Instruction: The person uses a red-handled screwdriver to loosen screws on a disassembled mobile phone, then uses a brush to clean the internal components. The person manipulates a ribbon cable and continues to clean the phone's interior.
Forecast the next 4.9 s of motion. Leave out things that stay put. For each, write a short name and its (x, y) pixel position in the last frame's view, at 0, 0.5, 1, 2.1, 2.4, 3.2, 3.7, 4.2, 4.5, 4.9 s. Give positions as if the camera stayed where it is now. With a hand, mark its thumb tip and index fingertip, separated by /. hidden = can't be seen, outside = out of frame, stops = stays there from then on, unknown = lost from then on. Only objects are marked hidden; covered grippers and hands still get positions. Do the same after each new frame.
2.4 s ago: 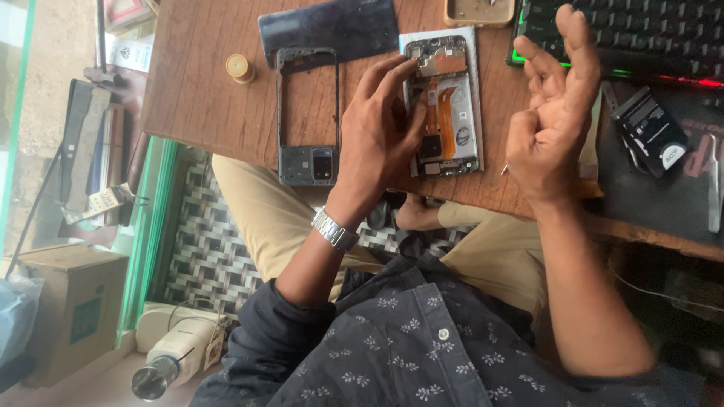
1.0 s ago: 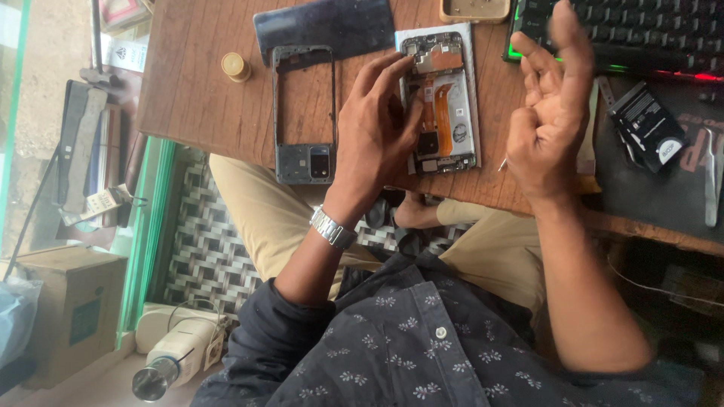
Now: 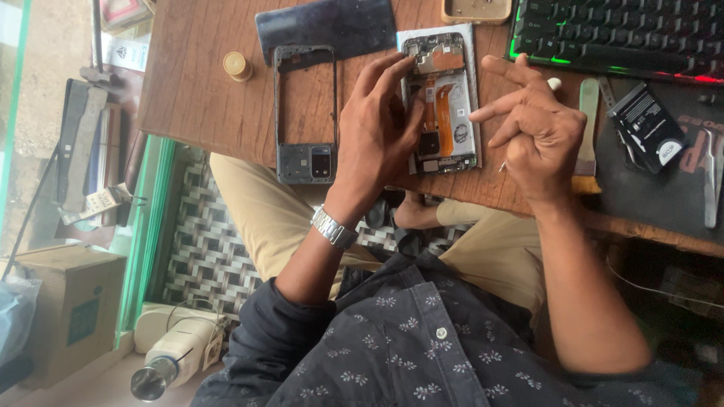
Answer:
left hand: (422, 100)/(409, 58) (420, 101)/(409, 59) (421, 99)/(410, 57) (421, 100)/(411, 57) (422, 101)/(411, 59) (374, 107)/(406, 48) (399, 123)/(406, 138) (395, 121)/(403, 139) (398, 120)/(398, 140) (422, 130)/(409, 146)
right hand: (518, 123)/(498, 147) (518, 130)/(498, 148) (511, 131)/(491, 147) (510, 138)/(496, 153) (510, 138)/(496, 154) (510, 133)/(493, 150) stops

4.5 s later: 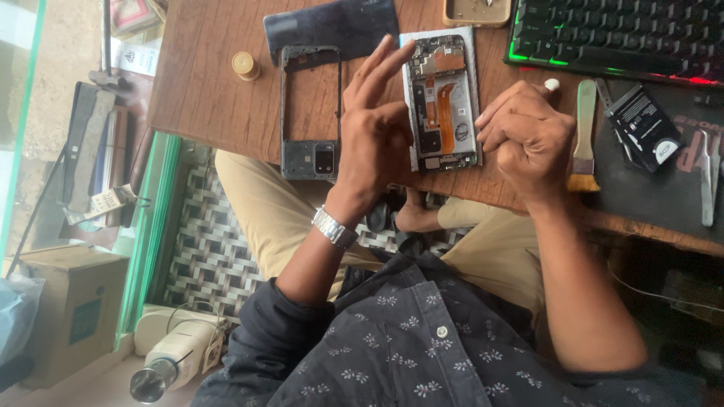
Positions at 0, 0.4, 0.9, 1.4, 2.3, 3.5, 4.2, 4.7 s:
left hand: (402, 120)/(402, 140) (426, 130)/(413, 145) (423, 129)/(415, 145) (422, 131)/(412, 143) (421, 129)/(413, 144) (403, 121)/(426, 92) (413, 103)/(415, 69) (414, 107)/(416, 74)
right hand: (507, 129)/(493, 147) (507, 134)/(494, 147) (506, 134)/(493, 146) (506, 137)/(493, 147) (506, 135)/(492, 147) (503, 100)/(488, 90) (504, 105)/(530, 80) (497, 103)/(520, 79)

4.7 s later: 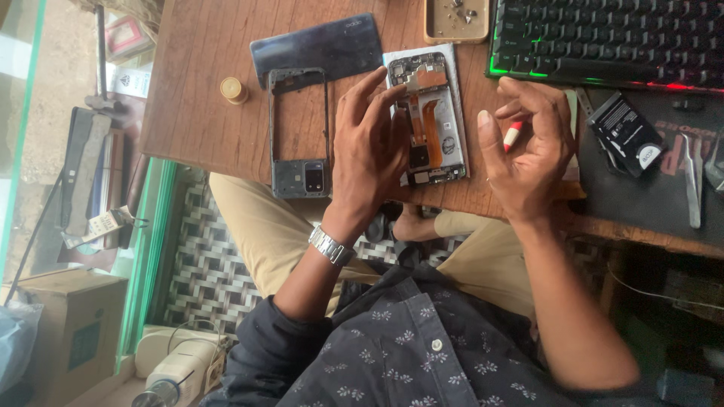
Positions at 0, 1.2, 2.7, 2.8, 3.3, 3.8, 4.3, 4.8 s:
disassembled phone with orange ribbon cable: (428, 119) (428, 119) (449, 127) stops
left hand: (401, 119)/(402, 87) (403, 116)/(397, 82) (419, 117)/(400, 64) (417, 116)/(406, 66) (423, 107)/(399, 50) (425, 108)/(399, 52) (415, 107)/(387, 41) (427, 127)/(389, 40)
right hand: (482, 113)/(503, 89) (478, 110)/(492, 89) (457, 132)/(467, 98) (454, 131)/(461, 93) (458, 127)/(470, 98) (487, 97)/(467, 89) (499, 98)/(462, 89) (497, 93)/(474, 93)

